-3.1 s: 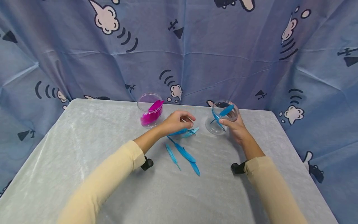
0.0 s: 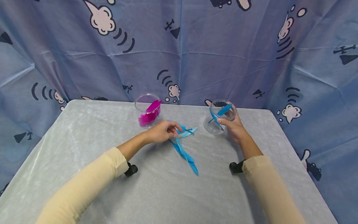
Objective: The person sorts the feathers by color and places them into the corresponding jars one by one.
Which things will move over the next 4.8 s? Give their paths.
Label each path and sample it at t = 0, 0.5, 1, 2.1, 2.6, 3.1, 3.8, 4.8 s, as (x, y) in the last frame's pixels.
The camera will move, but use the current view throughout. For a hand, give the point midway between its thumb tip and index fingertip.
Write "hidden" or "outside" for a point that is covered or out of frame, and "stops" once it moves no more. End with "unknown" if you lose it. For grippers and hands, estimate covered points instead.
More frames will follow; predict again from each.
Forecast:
narrow blue feather: (181, 147) (190, 133) (197, 120) (208, 104) (214, 106) (219, 113) (218, 120) (215, 118)
left hand: (185, 133) (191, 120) (195, 109) (203, 97) (211, 98) (218, 104) (224, 108) (200, 129)

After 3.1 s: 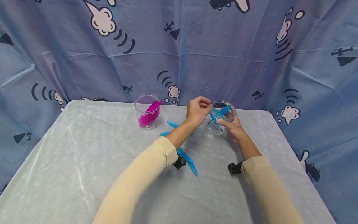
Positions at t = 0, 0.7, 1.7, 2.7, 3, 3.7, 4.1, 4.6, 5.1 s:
narrow blue feather: (219, 114) (217, 121) (214, 119) stops
blue feather: (185, 156) (185, 156) (185, 156) (185, 156) (185, 156) (183, 154) (184, 154) (184, 152) (193, 144)
left hand: (217, 105) (223, 109) (200, 129) (179, 138) (178, 139) (178, 142) (178, 142) (179, 142) (184, 138)

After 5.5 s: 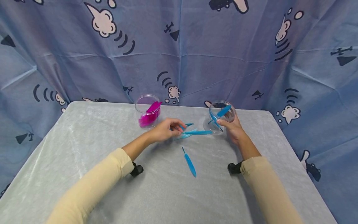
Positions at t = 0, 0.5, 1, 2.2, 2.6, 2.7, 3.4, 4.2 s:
blue feather: (199, 133) (197, 126) (203, 119) (213, 108) (216, 111) (216, 114) (215, 119) (213, 123)
left hand: (189, 132) (187, 126) (195, 115) (208, 101) (212, 102) (213, 103) (218, 105) (214, 110)

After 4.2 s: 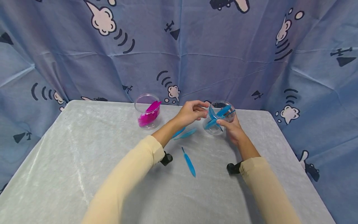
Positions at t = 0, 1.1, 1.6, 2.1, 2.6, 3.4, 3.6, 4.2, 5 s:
blue feather: (190, 165) (190, 165) (190, 165) (190, 165) (190, 164) (197, 155) (198, 148) (204, 135) (206, 109)
left hand: (214, 110) (193, 144) (191, 148) (191, 148) (191, 148) (193, 143) (194, 139) (196, 127) (199, 105)

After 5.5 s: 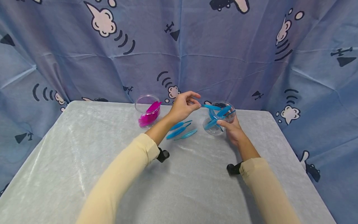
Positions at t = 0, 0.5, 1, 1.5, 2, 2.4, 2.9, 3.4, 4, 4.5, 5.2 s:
blue feather: (213, 108) (219, 111) (222, 114) (223, 116) (219, 120) (216, 122) stops
left hand: (206, 102) (214, 103) (219, 106) (222, 108) (225, 110) (217, 113) (197, 125) (189, 135) (187, 138) (188, 137) (191, 130)

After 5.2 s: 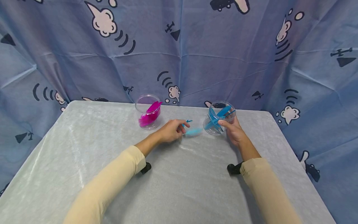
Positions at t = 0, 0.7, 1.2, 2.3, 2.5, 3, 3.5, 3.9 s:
pale blue feather: (194, 132) (204, 114) (213, 113) (220, 116) (219, 115) (216, 119) stops
left hand: (191, 130) (200, 115) (208, 111) (219, 106) (219, 106) (223, 109) (222, 109) (205, 112)

